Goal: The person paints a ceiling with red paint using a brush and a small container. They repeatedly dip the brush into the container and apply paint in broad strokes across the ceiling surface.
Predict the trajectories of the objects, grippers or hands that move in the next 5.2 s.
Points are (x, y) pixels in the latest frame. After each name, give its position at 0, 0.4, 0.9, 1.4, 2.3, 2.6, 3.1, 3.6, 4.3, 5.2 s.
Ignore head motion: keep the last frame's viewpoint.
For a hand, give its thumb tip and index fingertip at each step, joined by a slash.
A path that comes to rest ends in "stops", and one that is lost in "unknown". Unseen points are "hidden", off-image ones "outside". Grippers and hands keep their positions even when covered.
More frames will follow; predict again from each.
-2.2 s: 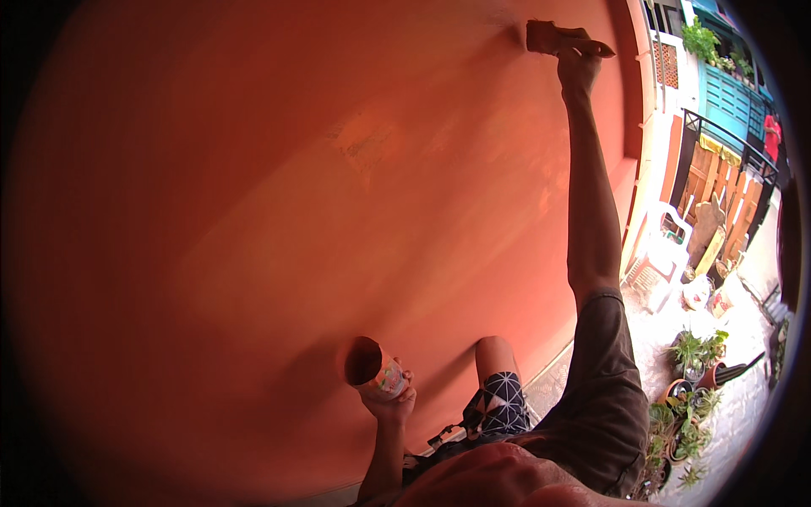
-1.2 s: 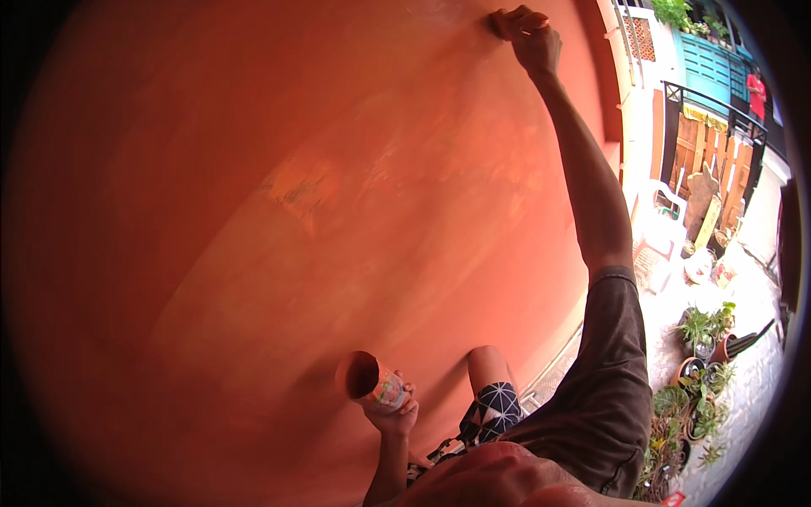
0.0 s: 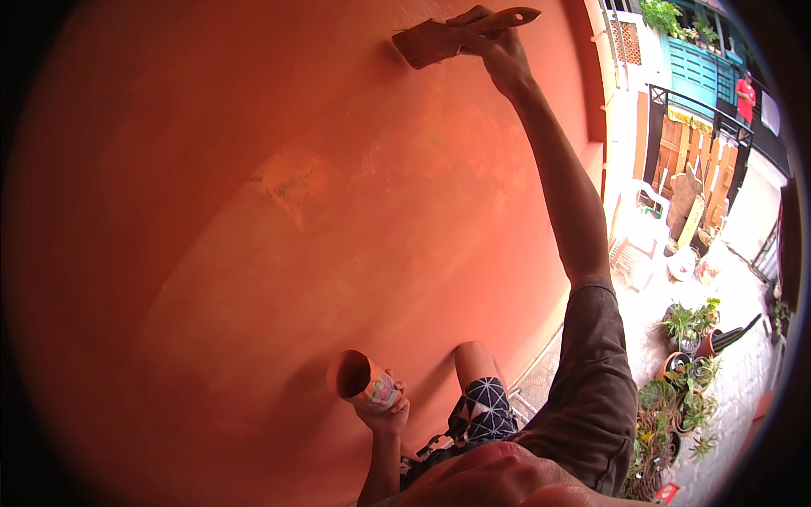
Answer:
wooden-handled paintbrush: (456, 35) (524, 21) (361, 78) (518, 41) (371, 345) (376, 361) (371, 372) (368, 381) (360, 401) (352, 400)
small paint container: (365, 380) (365, 384) (369, 382) (368, 389) (381, 392) (379, 390) (393, 399) (396, 408) (392, 414) (398, 408)
left hand: (354, 390)/(375, 371) (352, 395)/(373, 376) (351, 393)/(377, 371) (357, 400)/(373, 380) (362, 404)/(379, 380) (360, 403)/(378, 379) (367, 413)/(385, 389) (367, 420)/(379, 395) (362, 422)/(372, 395) (369, 422)/(382, 394)
right hand: (456, 34)/(450, 31) (516, 16)/(516, 16) (354, 84)/(346, 79) (516, 45)/(513, 39) (371, 346)/(372, 333) (379, 366)/(376, 349) (372, 377)/(370, 368) (367, 390)/(366, 386) (355, 409)/(359, 405) (347, 404)/(350, 396)

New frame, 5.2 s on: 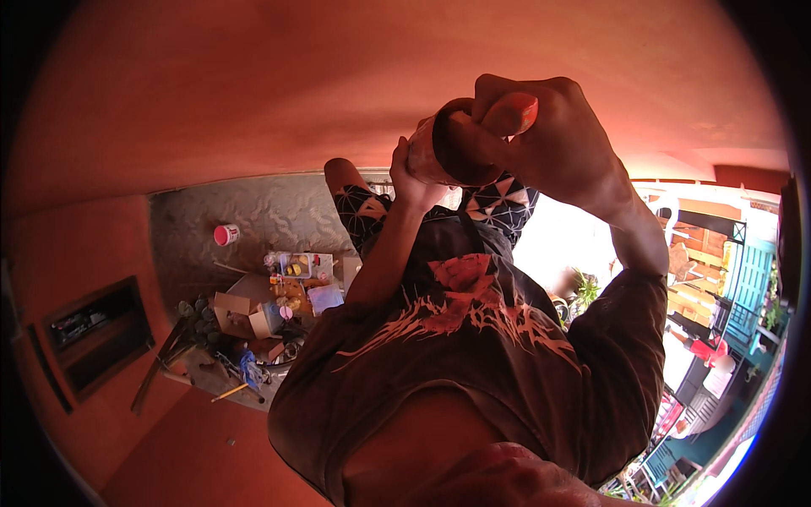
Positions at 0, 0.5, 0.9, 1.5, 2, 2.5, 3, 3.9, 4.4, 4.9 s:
wooden-handled paintbrush: (492, 127) (501, 112) (507, 116) (536, 110) (551, 150) (565, 154) (576, 140) (553, 100) (541, 99) (567, 50)
small paint container: (446, 146) (464, 147) (468, 150) (477, 148) (476, 148) (481, 153) (479, 149) (461, 127) (456, 121) (434, 96)
left hand: (393, 137)/(437, 113) (413, 137)/(451, 121) (415, 135)/(456, 119) (420, 137)/(461, 124) (417, 136)/(455, 125) (428, 139)/(461, 127) (423, 136)/(460, 126) (406, 116)/(448, 106) (400, 112)/(447, 101) (382, 104)/(433, 84)
right hand: (478, 127)/(489, 117) (493, 116)/(481, 93) (503, 121)/(508, 105) (522, 115)/(535, 114) (560, 172)/(546, 168) (582, 173)/(577, 170) (599, 159)/(587, 155) (590, 81)/(586, 84) (569, 90)/(565, 85) (599, 52)/(582, 24)

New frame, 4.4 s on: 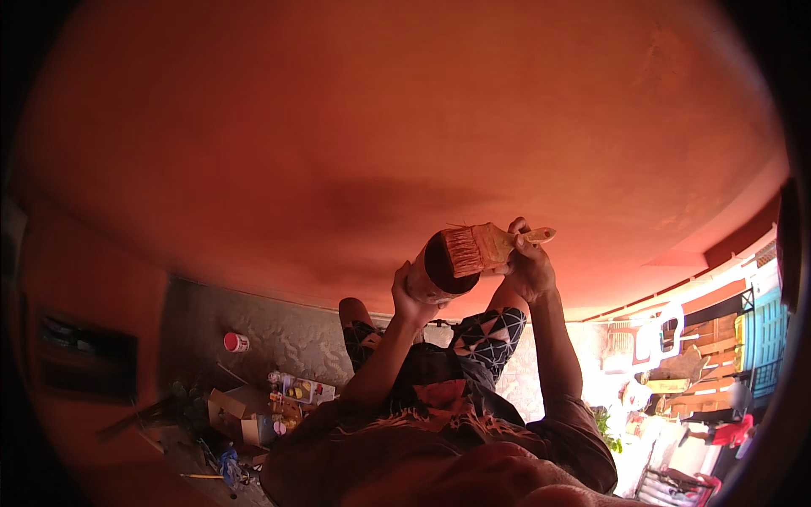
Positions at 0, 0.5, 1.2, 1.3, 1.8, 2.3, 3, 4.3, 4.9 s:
wooden-handled paintbrush: (497, 246) (500, 207) (483, 34) (474, 18) (496, 6) (680, 101) (215, 78) (561, 15) (536, 71)
small paint container: (441, 269) (424, 249) (379, 252) (375, 248) (374, 242) (377, 242) (346, 249) (358, 245) (419, 231)
left hand: (401, 260)/(435, 253) (387, 253)/(424, 240) (355, 262)/(388, 247) (350, 260)/(383, 243) (350, 253)/(383, 236) (354, 250)/(385, 234) (325, 259)/(356, 241) (339, 254)/(370, 241) (392, 231)/(436, 228)
right hand: (516, 235)/(516, 232) (521, 202)/(511, 183) (482, 30)/(489, 7) (457, 5)/outside outside (681, 100)/(690, 90) (232, 57)/(200, 40) (543, 6)/outside (543, 79)/(544, 43)

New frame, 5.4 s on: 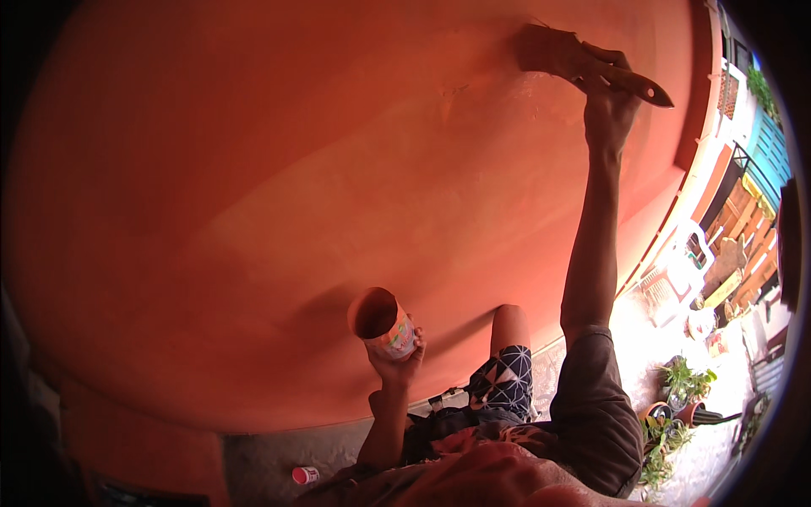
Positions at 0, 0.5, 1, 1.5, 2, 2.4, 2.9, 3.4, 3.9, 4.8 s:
wooden-handled paintbrush: (590, 63) (309, 193) (621, 65) (393, 100) (576, 53) (522, 64) (608, 54) (599, 59) (615, 53) (543, 69)
small paint container: (384, 323) (388, 321) (392, 320) (392, 318) (401, 313) (405, 310) (409, 306) (418, 302) (416, 302) (408, 316)
left hand: (367, 332)/(400, 316) (374, 329)/(405, 313) (375, 327)/(409, 312) (377, 326)/(411, 311) (385, 321)/(419, 306) (388, 317)/(426, 304) (393, 313)/(427, 301) (402, 308)/(437, 298) (401, 308)/(437, 300) (389, 325)/(424, 311)
right hand: (581, 62)/(579, 48) (326, 173)/(308, 151) (607, 55)/(601, 46) (372, 109)/(369, 102) (566, 46)/(558, 34) (511, 61)/(508, 49) (606, 59)/(604, 47) (601, 54)/(598, 46) (612, 51)/(610, 45) (543, 68)/(542, 56)

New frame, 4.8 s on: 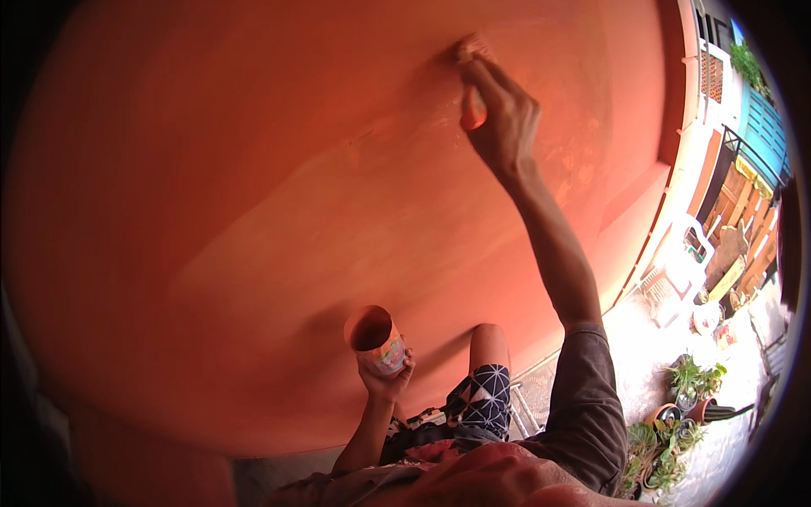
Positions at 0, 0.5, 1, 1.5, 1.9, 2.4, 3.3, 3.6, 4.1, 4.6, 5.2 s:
wooden-handled paintbrush: (471, 82) (507, 47) (366, 101) (492, 46) (468, 42) (422, 124) (430, 61) (555, 39) (197, 258) (349, 109) (215, 166)
small paint container: (376, 340) (375, 345) (361, 355) (358, 357) (356, 359) (354, 361) (352, 362) (350, 368) (339, 372) (334, 376) (328, 378)
left hand: (358, 349)/(392, 334) (357, 353)/(387, 339) (346, 363)/(374, 348) (340, 366)/(371, 350) (343, 368)/(370, 352) (341, 368)/(370, 353) (339, 370)/(367, 355) (335, 376)/(362, 359) (328, 383)/(349, 364) (321, 387)/(344, 368) (316, 388)/(332, 372)
right hand: (473, 80)/(468, 68) (496, 48)/(492, 36) (360, 107)/(352, 107) (483, 46)/(474, 44) (457, 47)/(453, 36) (421, 120)/(399, 116) (422, 65)/(417, 55) (531, 38)/(525, 26) (202, 248)/(178, 241) (324, 103)/(314, 99) (203, 172)/(202, 157)

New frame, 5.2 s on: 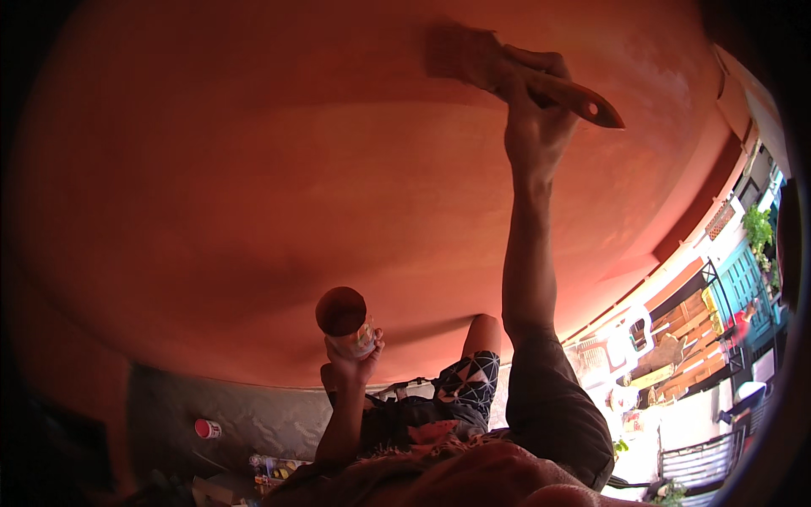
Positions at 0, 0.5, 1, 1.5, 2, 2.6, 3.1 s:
wooden-handled paintbrush: (517, 76) (380, 104) (365, 73) (261, 132) (485, 93) (222, 168) (498, 141)
right hand: (499, 67)/(501, 56) (377, 107)/(366, 72) (333, 71)/(338, 70) (266, 124)/(246, 109) (464, 78)/(466, 70) (220, 161)/(205, 146) (477, 131)/(474, 122)

